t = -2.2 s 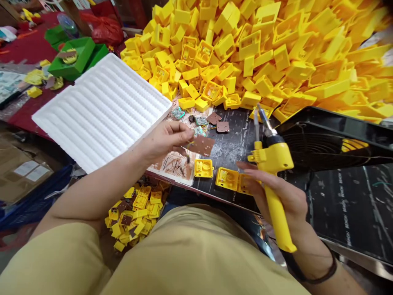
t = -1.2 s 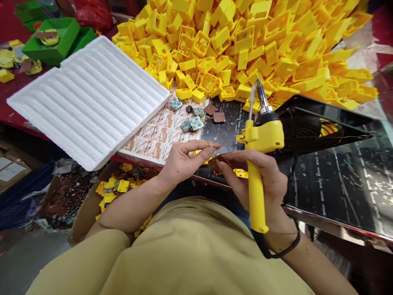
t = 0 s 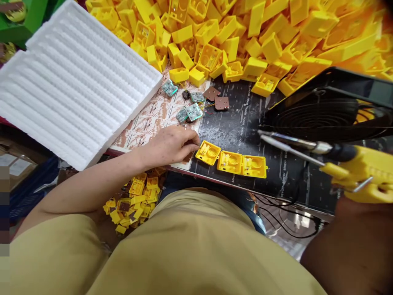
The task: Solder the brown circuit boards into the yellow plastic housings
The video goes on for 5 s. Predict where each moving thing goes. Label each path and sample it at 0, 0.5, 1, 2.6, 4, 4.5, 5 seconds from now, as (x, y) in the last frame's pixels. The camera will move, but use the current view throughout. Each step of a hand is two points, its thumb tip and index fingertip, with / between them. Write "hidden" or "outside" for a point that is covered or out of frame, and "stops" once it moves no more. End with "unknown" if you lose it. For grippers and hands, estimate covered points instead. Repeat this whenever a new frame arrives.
yellow soldering gun: (244, 160) (270, 185) (251, 185) (268, 178) hidden (339, 155) (305, 148)
brown and green circuit board: (222, 103) (222, 103) (222, 103) (222, 103) (226, 102) (227, 13) (245, 172)
left hand: (195, 146)/(195, 149) (195, 148)/(192, 152) (194, 150)/(191, 153) (200, 143)/(199, 145) (224, 106)/(221, 102) (226, 25)/(222, 39) (241, 139)/(236, 139)

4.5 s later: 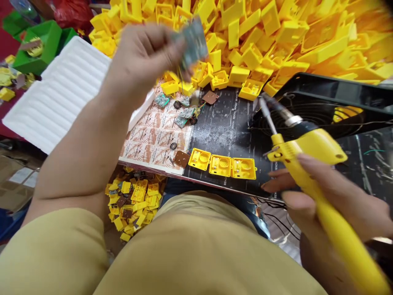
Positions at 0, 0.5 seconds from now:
yellow soldering gun: (307, 156) (273, 151)
brown and green circuit board: (192, 44) (225, 178)
left hand: (191, 54)/(192, 63) (217, 145)/(218, 144)
right hand: (268, 184)/(272, 166) (227, 174)/(242, 167)

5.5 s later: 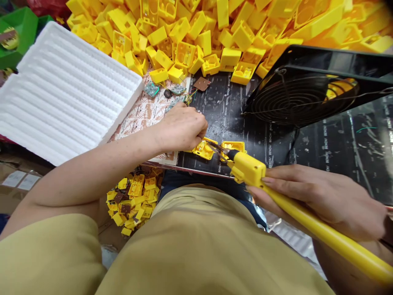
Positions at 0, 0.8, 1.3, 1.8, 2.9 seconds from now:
yellow soldering gun: (252, 171) (263, 156) (269, 147) (247, 141) (247, 134)
yellow plastic housing: (233, 150) (233, 150) (233, 150) (222, 152) (216, 152)
left hand: (196, 135)/(196, 139) (196, 135)/(196, 140) (193, 152)/(199, 137) unknown

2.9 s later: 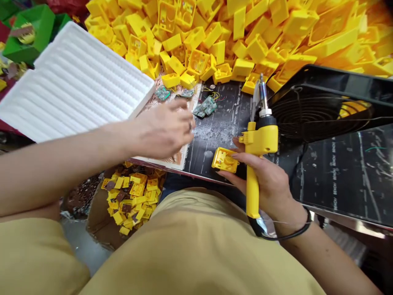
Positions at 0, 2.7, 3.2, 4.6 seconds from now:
yellow soldering gun: (258, 146) hidden (288, 168) hidden
yellow plastic housing: (225, 161) (217, 161) stops
left hand: (180, 137)/(177, 142) (213, 141)/(209, 144) (203, 141)/(191, 148) (202, 161)/(202, 163)

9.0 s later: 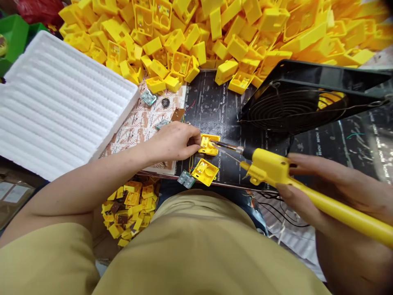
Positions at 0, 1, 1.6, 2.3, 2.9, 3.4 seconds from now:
yellow soldering gun: (270, 170) (262, 168) (265, 165) (269, 161) stops
left hand: (194, 146)/(195, 147) (195, 145)/(194, 149) (199, 134)/(198, 137) (192, 140)/(193, 143) (189, 138)/(190, 140) (192, 143)/(190, 146)
right hand: (275, 181)/(289, 156) (269, 184)/(282, 186) unknown

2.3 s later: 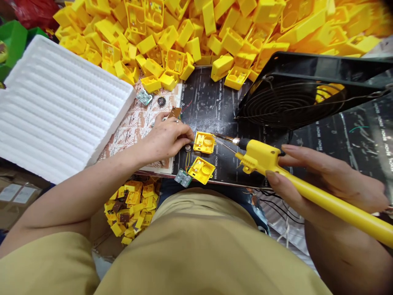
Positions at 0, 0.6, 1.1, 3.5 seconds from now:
left hand: (189, 139)/(190, 142) (185, 137)/(187, 139) (189, 142)/(187, 145) (201, 110)/(201, 113)

